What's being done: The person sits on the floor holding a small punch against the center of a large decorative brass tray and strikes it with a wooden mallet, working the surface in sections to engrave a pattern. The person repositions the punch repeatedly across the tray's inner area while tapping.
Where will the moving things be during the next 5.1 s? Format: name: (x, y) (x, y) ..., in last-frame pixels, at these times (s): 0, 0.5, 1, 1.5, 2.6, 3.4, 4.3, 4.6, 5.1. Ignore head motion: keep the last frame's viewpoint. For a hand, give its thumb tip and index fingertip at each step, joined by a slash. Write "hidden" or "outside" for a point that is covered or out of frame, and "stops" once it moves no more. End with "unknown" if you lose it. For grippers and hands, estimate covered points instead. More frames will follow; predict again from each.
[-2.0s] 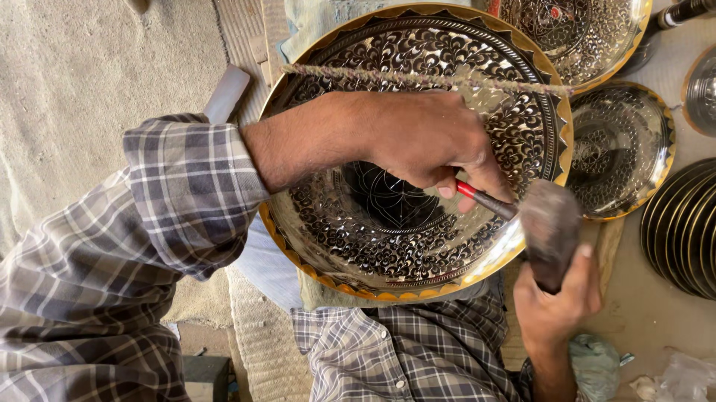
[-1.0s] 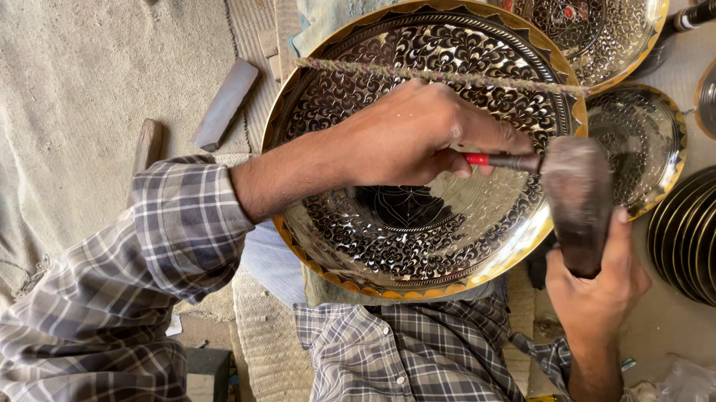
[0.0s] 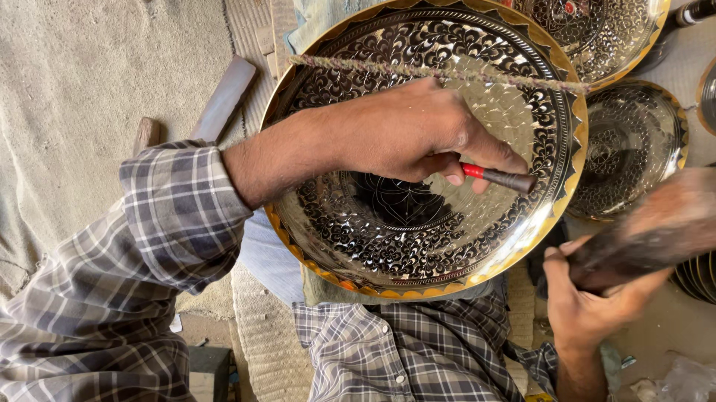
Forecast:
small metal punch with red band: (482, 173) (474, 141) (474, 154) (459, 137) (459, 146) (440, 140) (403, 142) (383, 149) (416, 149)
dark wooden mallet: (643, 240) (650, 182) (646, 183) (586, 137) (623, 149) (649, 113) (609, 64) (544, 63) (590, 60)
left hand: (460, 184)/(534, 169) (458, 163)/(508, 115) (440, 159)/(507, 136) (445, 151)/(491, 104) (443, 165)/(487, 122) (430, 160)/(452, 110) (405, 147)/(404, 113) (395, 152)/(375, 127) (418, 161)/(416, 120)
right hand: (561, 246)/(643, 234) (585, 229)/(684, 195) (571, 224)/(640, 180) (595, 194)/(659, 130) (602, 198)/(669, 147) (608, 179)/(630, 150) (597, 137)/(612, 142) (597, 128)/(610, 131) (607, 126)/(620, 126)

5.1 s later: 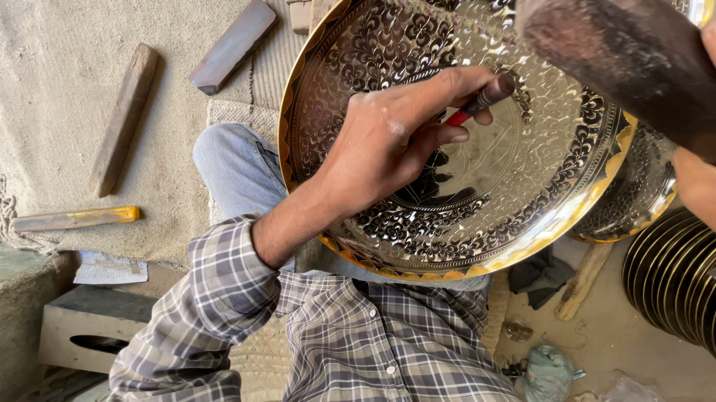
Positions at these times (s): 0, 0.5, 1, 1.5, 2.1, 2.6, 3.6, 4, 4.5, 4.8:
small metal punch with red band: (465, 113) (465, 120) (423, 90) (419, 94) (386, 104) (402, 62) (408, 67) (413, 56) (434, 45) (431, 55)
dark wooden mallet: (638, 67) (618, 98) (653, 37) (626, 29) (579, 21) (578, 10) (558, 20) (603, 11) outside (592, 14)
left hand: (460, 129)/(480, 75) (452, 134)/(483, 90) (434, 100)/(427, 54) (428, 108)/(422, 64) (402, 107)/(378, 73) (433, 69)/(385, 38) (432, 70)/(395, 35) (432, 67)/(406, 22) (450, 64)/(439, 10) (447, 69)/(436, 14)
right hand: (638, 139)/(650, 142) (634, 141)/(645, 140) (633, 116)/(644, 111) (619, 112)/(630, 102) (612, 102)/(623, 87) (627, 107)/(638, 87) (621, 99)/(631, 69) (624, 96)/(635, 62) (630, 94)/(641, 54) (630, 97)/(642, 55)

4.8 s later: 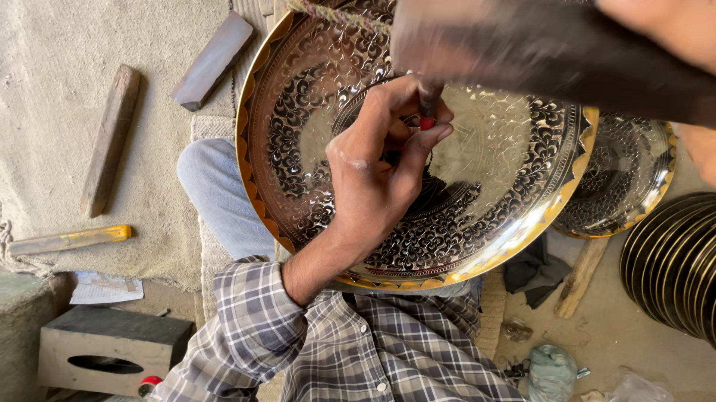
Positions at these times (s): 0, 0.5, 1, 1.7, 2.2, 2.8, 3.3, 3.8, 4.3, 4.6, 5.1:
small metal punch with red band: (427, 115) (450, 113) (469, 124) (427, 114) (446, 123) (447, 131) (460, 143) (473, 170) (441, 134) (438, 140) (456, 153)
dark wooden mallet: (571, 50) (619, 59) (687, 92) (565, 100) (562, 112) (558, 117) (648, 130) (554, 211) (614, 212) (668, 258) (596, 177)
left hand: (442, 124)/(429, 85) (458, 127)/(459, 87) (464, 147)/(491, 92) (436, 132)/(435, 79) (446, 134)/(464, 86) (439, 141)/(467, 96) (440, 152)/(485, 121) (458, 165)/(517, 159) (438, 147)/(461, 103) (433, 150)/(455, 106) (447, 171)/(486, 130)
right hand: (612, 122)/(619, 86) (621, 137)/(632, 97) (621, 168)/(632, 127) (630, 160)/(653, 78) (623, 172)/(650, 70) (599, 183)/(640, 80) (587, 206)/(655, 130) (530, 242)/(573, 210) (532, 241)/(630, 212) (585, 240)/(697, 214) (550, 229)/(608, 179)

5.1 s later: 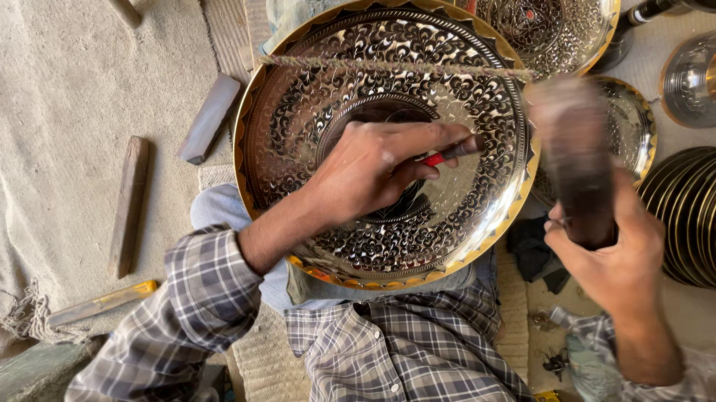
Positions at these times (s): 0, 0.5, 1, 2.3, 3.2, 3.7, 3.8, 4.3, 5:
small metal punch with red band: (442, 156) (450, 173) (450, 182) (408, 117) (421, 168) (429, 172) (431, 171) (437, 193) (432, 220)
dark wooden mallet: (578, 162) (637, 243) (586, 208) (616, 275) (609, 232) (616, 237) (620, 241) (532, 235) (547, 284)
left hand: (437, 174)/(465, 132) (430, 180)/(482, 161) (428, 188)/(490, 169) (408, 135)/(419, 91) (420, 178)/(442, 144) (420, 188)/(453, 153) (421, 189)/(456, 152) (426, 206)/(473, 184) (415, 229)/(473, 234)
right hand: (546, 218)/(587, 161) (566, 251)/(691, 244) (518, 248)/(590, 205) (515, 244)/(566, 239) (520, 253)/(597, 235) (538, 265)/(639, 262) (534, 262)/(639, 258) (502, 263)/(558, 241) (503, 261)/(550, 272)

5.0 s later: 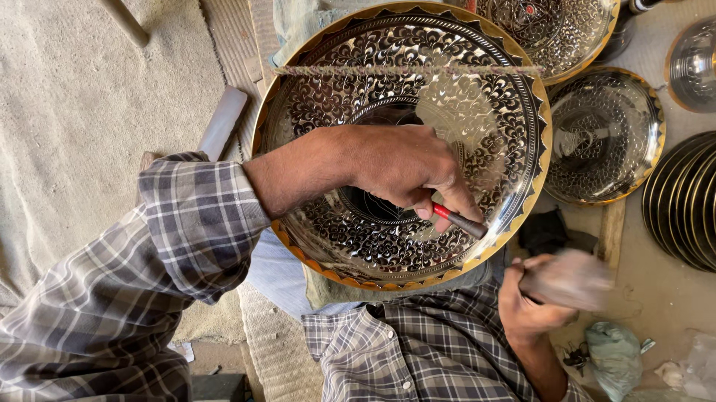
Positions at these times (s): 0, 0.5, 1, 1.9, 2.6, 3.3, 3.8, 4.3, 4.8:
small metal punch with red band: (449, 216) (447, 214) (445, 215) (375, 133) (396, 142) (424, 145) (454, 155) (408, 133) (408, 144)
dark wooden mallet: (565, 280) (518, 249) (623, 340) (627, 164) (590, 85) (531, 113) (597, 139) (585, 140) (655, 62)
left hand: (431, 226)/(492, 229) (426, 221)/(485, 224) (429, 221)/(485, 227) (401, 140)/(363, 106) (404, 149)/(387, 116) (426, 147)/(430, 120) (441, 165)/(479, 130) (419, 137)/(412, 103) (413, 152)/(410, 117)
right hand: (518, 259)/(570, 268) (519, 255)/(563, 263) (554, 273)/(592, 287) (541, 217)/(568, 206) (587, 158)/(646, 76) (595, 160)/(598, 75) (575, 192)/(621, 135) (583, 188)/(637, 135) (600, 147)/(608, 120)

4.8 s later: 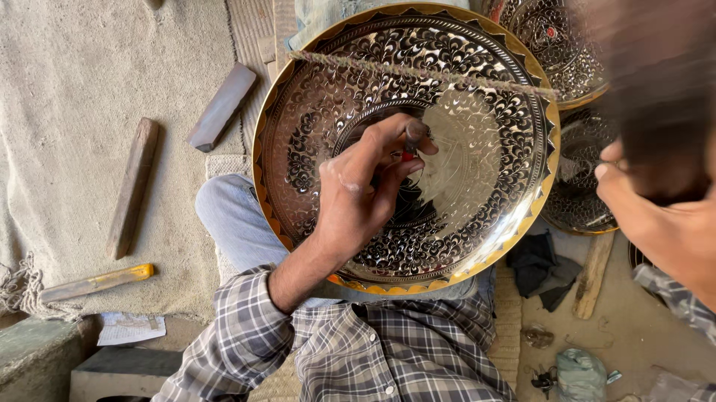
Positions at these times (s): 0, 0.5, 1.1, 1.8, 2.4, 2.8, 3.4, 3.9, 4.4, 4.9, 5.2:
small metal punch with red band: (408, 150) (399, 156) (424, 155) (453, 177) (416, 150) (391, 136) (445, 160) (453, 192) (454, 177) (424, 146) (397, 145)
dark wooden mallet: (660, 100) (518, 129) (686, 164) (544, 201) (583, 111) (536, 117) (662, 251) (559, 235) (632, 254) (574, 137) (644, 87)
left hand: (412, 158)/(413, 123) (409, 158)/(394, 123) (418, 165)/(436, 130) (442, 182)/(480, 173) (412, 155)/(427, 119) (410, 150)/(400, 116) (432, 177)/(476, 141) (435, 194)/(491, 190) (437, 191)/(494, 169) (417, 152)/(439, 116) (403, 155)/(396, 119)
right hand: (596, 177)/(607, 152) (616, 157)/(554, 113) (615, 199)/(635, 186) (551, 231)/(595, 199) (580, 199)/(595, 123) (608, 176)/(591, 101) (590, 243)/(698, 228) (533, 257)/(594, 237) (549, 254)/(662, 247) (568, 202)/(621, 134) (585, 164)/(576, 112)

